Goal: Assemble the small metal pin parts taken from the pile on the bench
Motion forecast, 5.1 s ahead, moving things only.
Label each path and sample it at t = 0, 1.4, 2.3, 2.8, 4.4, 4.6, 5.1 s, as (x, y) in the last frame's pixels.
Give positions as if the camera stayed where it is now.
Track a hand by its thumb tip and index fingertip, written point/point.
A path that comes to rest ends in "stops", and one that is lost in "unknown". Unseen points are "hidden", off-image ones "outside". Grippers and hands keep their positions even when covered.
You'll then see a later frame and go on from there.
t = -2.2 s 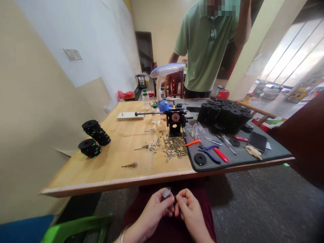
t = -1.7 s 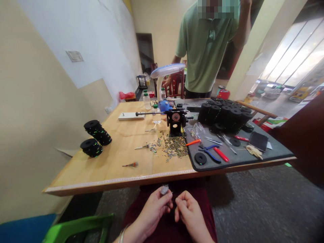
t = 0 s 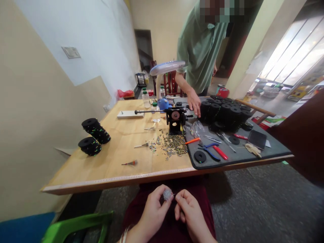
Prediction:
gray pin bundle on a thin stem: (168, 194) (169, 195) (162, 187) (157, 181) hidden (152, 138) (152, 138)
thin line with small metal parts: (174, 196) (176, 199) hidden hidden hidden hidden (181, 186)

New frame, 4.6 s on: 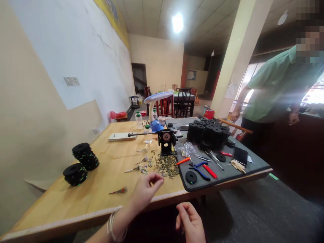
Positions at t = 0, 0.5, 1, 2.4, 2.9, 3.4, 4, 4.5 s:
small metal snips: (202, 158) (202, 158) (202, 158) (202, 158) (200, 155) (184, 201) (176, 221) (175, 223)
left hand: (162, 179)/(162, 182) (178, 198)/(177, 204) (178, 200)/(175, 208) unknown
right hand: (180, 205)/(177, 212) (175, 213)/(173, 221) (170, 220)/(168, 230) (205, 158)/(207, 159) (202, 155)/(203, 155) (183, 206)/(183, 210) (179, 224)/(179, 224) (176, 225)/(176, 226)

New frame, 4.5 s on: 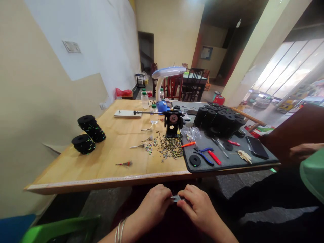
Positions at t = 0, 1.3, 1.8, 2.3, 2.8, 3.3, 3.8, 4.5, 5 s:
small metal snips: (177, 198) (205, 145) stops
right hand: (178, 200)/(178, 201) (208, 147)/(207, 147) (188, 165)/(180, 167) unknown

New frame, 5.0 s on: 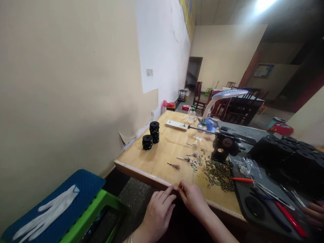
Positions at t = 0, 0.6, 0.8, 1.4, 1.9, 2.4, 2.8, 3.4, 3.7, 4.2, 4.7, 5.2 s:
thin line with small metal parts: hidden hidden hidden hidden hidden hidden hidden hidden hidden (202, 205) (214, 218) (216, 218)
left hand: (170, 203)/(177, 198) (169, 202)/(176, 192) (170, 202)/(177, 192) (169, 203)/(176, 193) (167, 199)/(176, 188) (170, 199)/(175, 189) (171, 199)/(175, 189) (172, 200)/(175, 188) (173, 200)/(175, 188) (196, 203)/(199, 195) (210, 214)/(208, 220) (213, 212)/(207, 219)
right hand: (180, 188)/(179, 192) (179, 188)/(179, 192) (180, 188)/(179, 192) (180, 188)/(179, 191) (180, 190)/(179, 191) (190, 196)/(187, 198) (202, 199)/(199, 201) (203, 199)/(200, 201) (204, 199)/(201, 201) (206, 206)/(205, 210) (221, 225)/(218, 226) (222, 223)/(220, 226)

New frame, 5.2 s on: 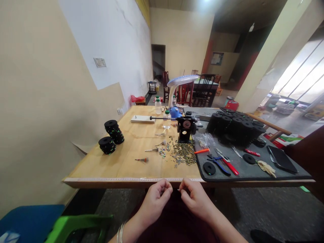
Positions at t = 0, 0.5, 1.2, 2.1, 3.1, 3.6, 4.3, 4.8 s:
thin line with small metal parts: (178, 190) (176, 189) (176, 188) (177, 190) (180, 192) (184, 191) (184, 190) (182, 193)
left hand: (173, 187)/(170, 194) (173, 187)/(170, 193) (173, 184)/(169, 191) (174, 194)/(175, 189) (180, 197)/(178, 198) (178, 193)/(175, 197) (180, 191)/(174, 195) (181, 193)/(175, 198)
right hand: (184, 191)/(182, 194) (181, 191)/(180, 195) (184, 190)/(183, 193) (182, 190)/(175, 184) (185, 189)/(184, 194) (190, 187)/(184, 192) (195, 191)/(191, 193) (190, 188)/(184, 192)

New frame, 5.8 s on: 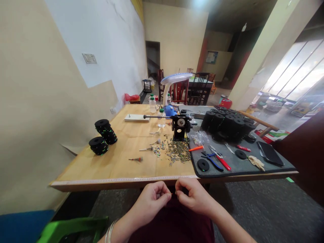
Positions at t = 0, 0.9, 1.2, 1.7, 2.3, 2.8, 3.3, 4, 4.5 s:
left hand: (173, 195)/(169, 199) (174, 193)/(170, 199) (174, 192)/(170, 198) (174, 190)/(169, 197) (170, 183)/(172, 194) (173, 191)/(168, 196) (173, 190)/(168, 199) (174, 189)/(168, 197) (174, 194)/(169, 200)
right hand: (181, 195)/(178, 197) (178, 195)/(177, 198) (179, 193)/(178, 195) (176, 193)/(176, 199) (179, 190)/(177, 195) (178, 192)/(176, 197) (178, 190)/(178, 198) (179, 190)/(176, 196) (191, 177)/(189, 173)

